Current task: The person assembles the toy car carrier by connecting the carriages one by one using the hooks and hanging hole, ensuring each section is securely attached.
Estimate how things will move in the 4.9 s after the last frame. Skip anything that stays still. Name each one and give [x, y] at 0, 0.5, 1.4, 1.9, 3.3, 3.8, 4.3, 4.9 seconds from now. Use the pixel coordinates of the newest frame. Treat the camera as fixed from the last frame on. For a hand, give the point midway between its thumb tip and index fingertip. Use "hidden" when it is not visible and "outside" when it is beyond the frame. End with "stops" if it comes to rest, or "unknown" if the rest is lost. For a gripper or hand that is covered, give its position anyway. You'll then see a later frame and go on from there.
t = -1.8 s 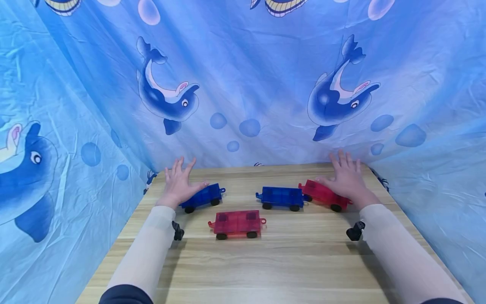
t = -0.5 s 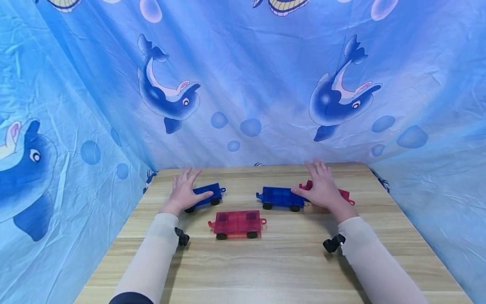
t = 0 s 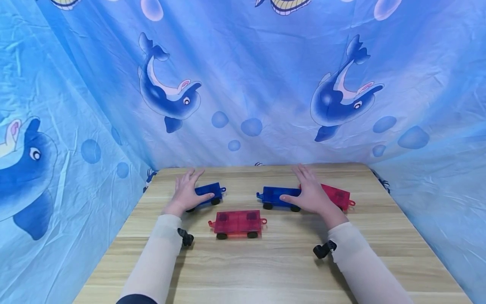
red toy carriage: [238, 223] [238, 223] [238, 223] [238, 223] [240, 221] [243, 216] [244, 213] [245, 208]
left hand: [203, 183] [207, 183] [207, 188] [207, 192] [204, 195] [200, 193] stops
right hand: [284, 182] [273, 189] [258, 205] [252, 216] [252, 221] [253, 216] [254, 213] [253, 209]

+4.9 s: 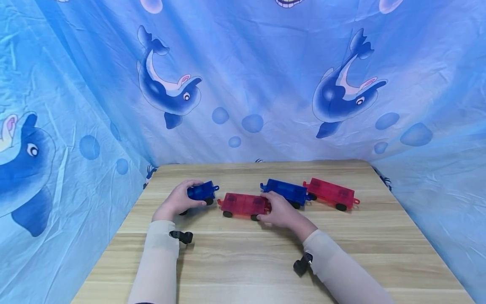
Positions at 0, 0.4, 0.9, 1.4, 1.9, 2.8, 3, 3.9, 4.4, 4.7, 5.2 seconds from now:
blue toy carriage: [195, 194] [198, 196] [200, 198] [199, 199] [199, 199] [199, 201] [196, 201] [189, 203] stops
red toy carriage: [245, 205] [246, 204] [247, 203] [246, 203] [246, 203] [246, 203] [244, 203] [238, 202] stops
left hand: [199, 193] [202, 195] [204, 198] [204, 199] [203, 199] [203, 202] [200, 201] [193, 203] [191, 203] [191, 203] [195, 191]
right hand: [254, 206] [255, 205] [255, 205] [255, 205] [255, 205] [255, 205] [255, 204] [250, 202] [251, 202] [254, 200] [265, 192]

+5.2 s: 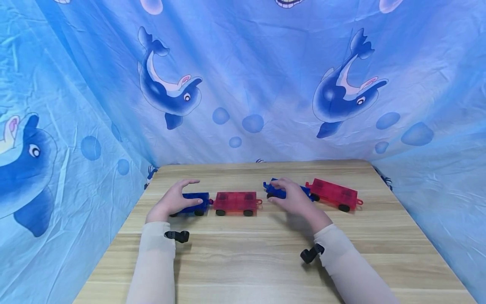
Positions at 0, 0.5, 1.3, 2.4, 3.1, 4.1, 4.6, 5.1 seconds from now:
left hand: [195, 191] [211, 181] [232, 187] [243, 199] [244, 201] [245, 204] [244, 203] [242, 201]
right hand: [266, 192] [272, 186] [278, 186] [280, 192] [280, 194] [283, 199] stops

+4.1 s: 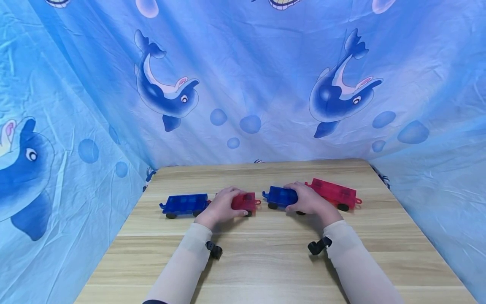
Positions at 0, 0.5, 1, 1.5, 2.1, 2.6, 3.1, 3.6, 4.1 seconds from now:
blue toy carriage: [185, 204] [185, 204] [184, 205] [183, 205] [181, 205] [181, 205] [180, 206] [178, 205] [175, 205]
red toy carriage: [234, 203] [234, 202] [232, 201] [230, 200] [229, 199] [229, 199] [228, 201] [226, 202] [223, 203]
blue toy carriage: [288, 199] [288, 200] [287, 200] [283, 201] [277, 202] [276, 203] [277, 202] [276, 202] [272, 201]
left hand: [243, 204] [242, 204] [240, 202] [239, 200] [237, 199] [237, 200] [236, 201] [234, 202] [230, 202]
right hand: [281, 199] [281, 200] [281, 201] [275, 202] [270, 202] stops

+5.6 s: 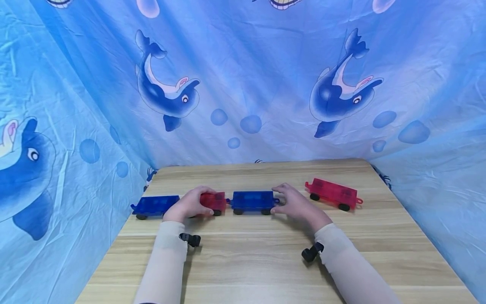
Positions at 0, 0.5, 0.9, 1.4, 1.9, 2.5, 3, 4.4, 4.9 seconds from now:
left hand: [210, 203] [211, 197] [217, 188] [231, 185] [249, 186] [259, 193] [262, 197] [261, 203] [261, 201]
right hand: [267, 200] [281, 187] [291, 180] [304, 178] [311, 178] [316, 179] [320, 183] [319, 190] [315, 190]

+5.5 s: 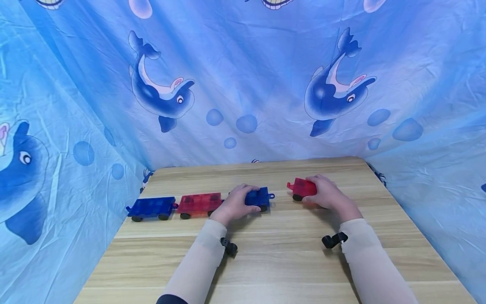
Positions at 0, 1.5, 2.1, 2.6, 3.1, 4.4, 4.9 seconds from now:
red toy carriage: [314, 191] [298, 197] stops
right hand: [302, 190] [285, 198] stops

